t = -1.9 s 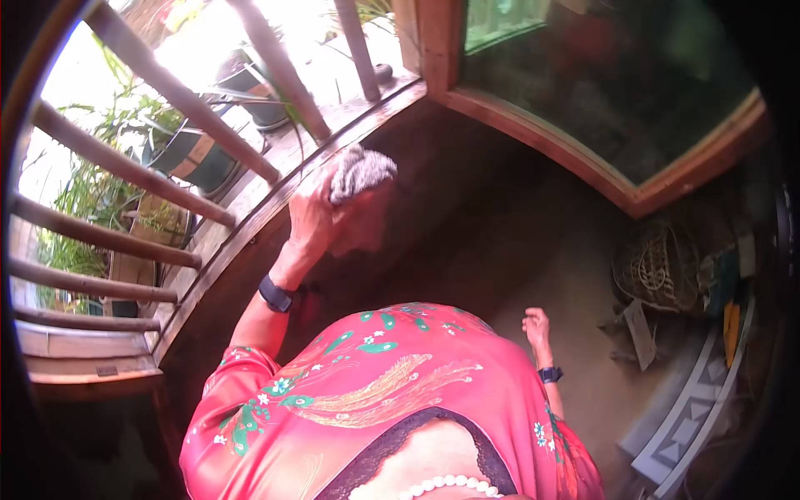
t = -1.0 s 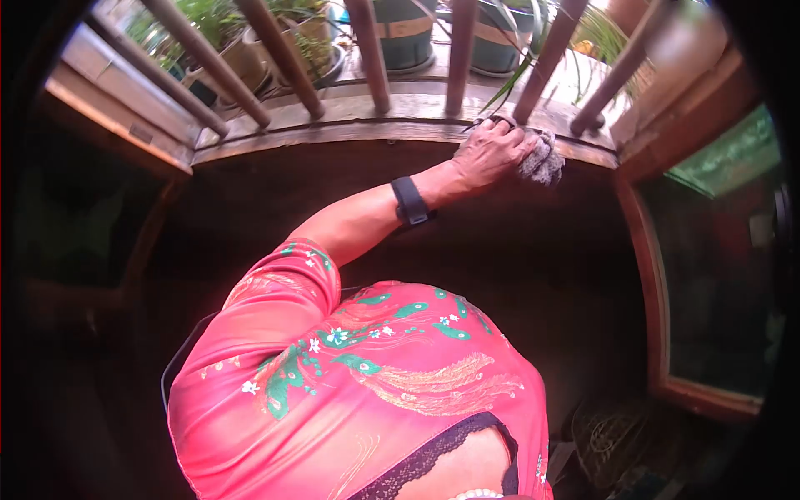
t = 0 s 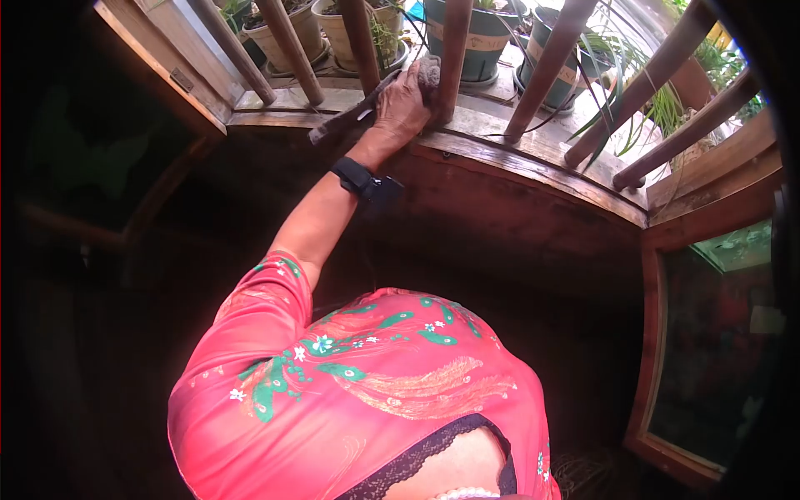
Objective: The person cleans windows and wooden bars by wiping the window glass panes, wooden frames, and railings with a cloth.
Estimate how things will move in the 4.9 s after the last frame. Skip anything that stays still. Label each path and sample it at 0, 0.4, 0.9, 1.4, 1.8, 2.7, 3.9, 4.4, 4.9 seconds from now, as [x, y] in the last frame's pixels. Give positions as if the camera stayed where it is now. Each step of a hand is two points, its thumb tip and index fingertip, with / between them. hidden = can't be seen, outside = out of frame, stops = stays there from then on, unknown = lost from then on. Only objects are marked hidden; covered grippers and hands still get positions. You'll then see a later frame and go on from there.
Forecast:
gray cleaning cloth: [398, 90] [405, 105] [441, 202] [504, 145] [507, 142] [350, 150] [291, 155] [300, 115] [405, 150]
left hand: [428, 91]/[418, 57] [416, 103]/[409, 88] [431, 181]/[432, 144] [499, 99]/[508, 88] [528, 155]/[511, 87] [355, 113]/[336, 81] [289, 128]/[271, 112] [301, 104]/[289, 91] [409, 132]/[405, 105]

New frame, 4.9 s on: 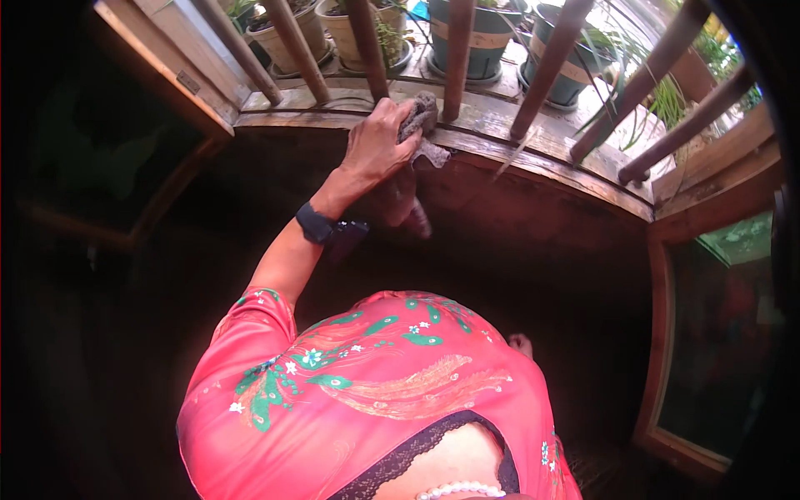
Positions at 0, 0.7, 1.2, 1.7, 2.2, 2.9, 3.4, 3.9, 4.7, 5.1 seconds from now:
gray cleaning cloth: [412, 147] [426, 114] [427, 110] [427, 113] [429, 103] [427, 112] [399, 130] [405, 112] [334, 98] [360, 105]
left hand: [416, 129]/[411, 103] [431, 114]/[421, 88] [429, 114]/[417, 88] [428, 131]/[421, 90] [421, 125]/[422, 94] [422, 144]/[425, 105] [400, 126]/[385, 94] [407, 118]/[393, 86] [338, 92]/[313, 70] [361, 97]/[356, 73]
right hand: [510, 338]/[509, 335] [518, 182]/[519, 151] [555, 67]/[561, 59] [553, 100]/[553, 99] [331, 104]/[335, 100] [331, 104]/[322, 95] [575, 118]/[574, 107] [560, 105]/[557, 101] [547, 129]/[551, 102] [548, 206]/[541, 186]

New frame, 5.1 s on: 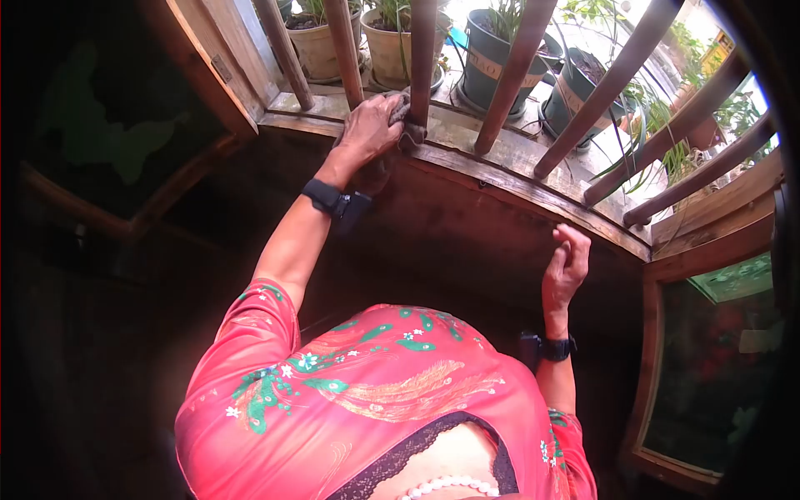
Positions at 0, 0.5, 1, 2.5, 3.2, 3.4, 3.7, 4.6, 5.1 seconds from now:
gray cleaning cloth: [398, 125] [428, 147] [470, 146] [379, 155] [281, 101] [299, 130] [366, 204] [623, 296] [749, 273]
wood-framed green glass window sash: [709, 362] [709, 362] [709, 362] [709, 362] [709, 362] [709, 362] [709, 362] [727, 382] hidden
left hand: [400, 117]/[397, 92] [430, 136]/[425, 123] [466, 140]/[469, 123] [379, 150]/[383, 117] [277, 100]/[280, 86] [307, 123]/[296, 104] [371, 179]/[369, 150] [613, 259]/[627, 262] [753, 260]/[758, 213]
right hand: [564, 244]/[561, 226] [566, 301]/[562, 289] [554, 312]/[549, 301] [521, 303]/[513, 293] [521, 306]/[515, 294] [534, 308]/[531, 300] [577, 341]/[579, 332] [651, 474]/[655, 474] [647, 491]/[653, 479]

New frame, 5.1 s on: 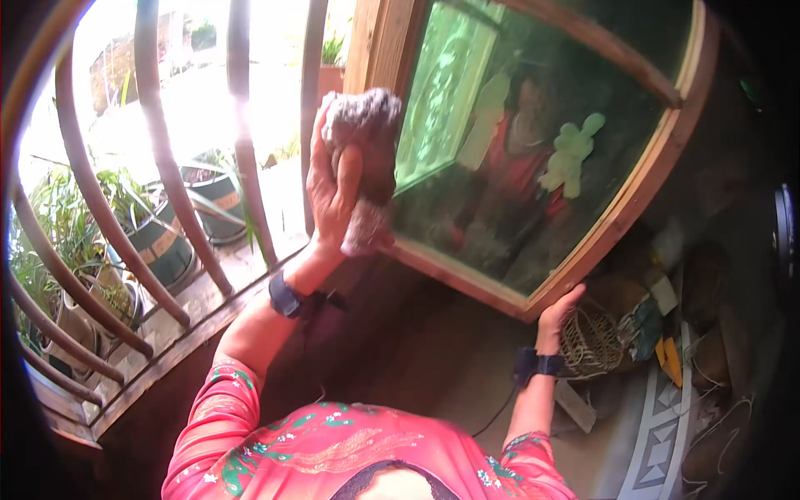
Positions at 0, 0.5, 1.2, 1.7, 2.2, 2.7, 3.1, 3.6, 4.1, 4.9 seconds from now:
gray cleaning cloth: [369, 150] [440, 41] [531, 72] [581, 108] [453, 108] [415, 225] [566, 136] [408, 213] [459, 284] [399, 248]
wood-framed green glass window sash: [538, 131] [554, 111] [558, 117] [566, 124] [552, 126] [536, 179] [543, 186] [521, 197] [510, 215] [508, 228]
left hand: [351, 144]/[333, 110] [481, 30]/outside [548, 91]/[553, 43] [636, 153]/[647, 98] [481, 128]/[456, 71] [440, 240]/[416, 197] [608, 152]/[624, 96] [405, 226]/[426, 208] [473, 299]/[493, 277] [407, 248]/[393, 228]
right hand: [581, 282]/[574, 271] [575, 290]/[571, 279] [573, 291]/[569, 282] [571, 300]/[565, 288] [572, 295]/[569, 285] [572, 305]/[571, 296] [574, 299]/[571, 288] [577, 292]/[572, 285] [578, 298]/[574, 289] [577, 299]/[572, 291]

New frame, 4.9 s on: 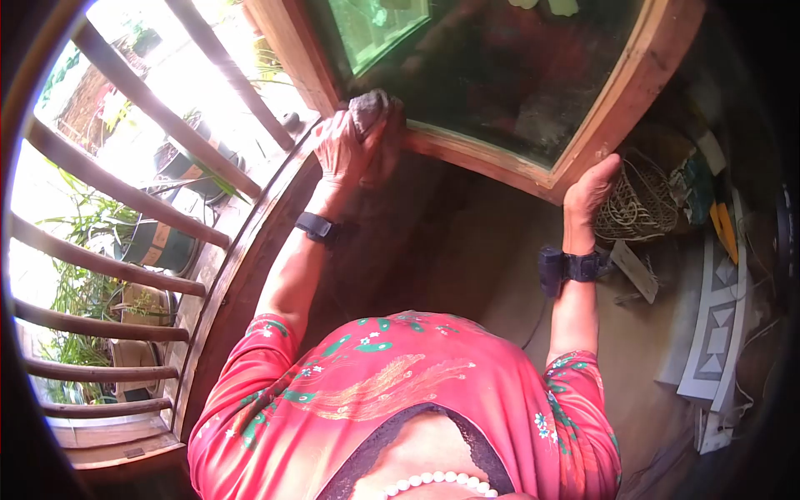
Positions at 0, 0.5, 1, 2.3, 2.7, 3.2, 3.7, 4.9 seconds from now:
gray cleaning cloth: [372, 129] [586, 69] [518, 139] [497, 82] outside [513, 151] [569, 123] [481, 165]
wood-framed green glass window sash: [481, 62] [475, 43] [467, 40] [463, 40] [469, 20] [461, 27] [461, 32] [465, 46]

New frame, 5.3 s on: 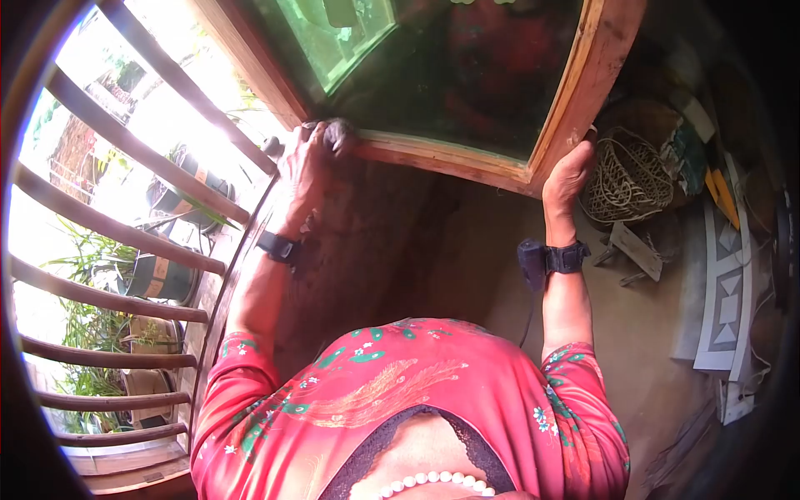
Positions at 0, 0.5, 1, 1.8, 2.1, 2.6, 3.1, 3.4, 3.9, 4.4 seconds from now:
gray cleaning cloth: [325, 140] [495, 174] [433, 187] [432, 196] [430, 199] [411, 206] [363, 235] [377, 246] [381, 262] [246, 156]
wood-framed green glass window sash: [431, 60] [434, 61] [443, 64] [450, 75] [450, 75] [450, 75] [450, 75] [450, 75] [450, 75] [469, 16]
left hand: [326, 144]/[323, 123] [490, 188]/[480, 148] [395, 130]/[455, 127] [415, 182]/[422, 160] [378, 182]/[391, 177] [365, 202]/[384, 208] [345, 184]/[375, 194] [339, 199]/[364, 207] [342, 257]/[393, 235] [268, 150]/[246, 137]
right hand: [584, 135]/[568, 123] [585, 135]/[570, 124] [584, 136]/[570, 125] [459, 191]/[453, 176] [533, 148]/[513, 138] [491, 152]/[479, 144] [383, 240]/[389, 226] [395, 191]/[382, 196] [409, 185]/[398, 189] [618, 103]/[608, 81]

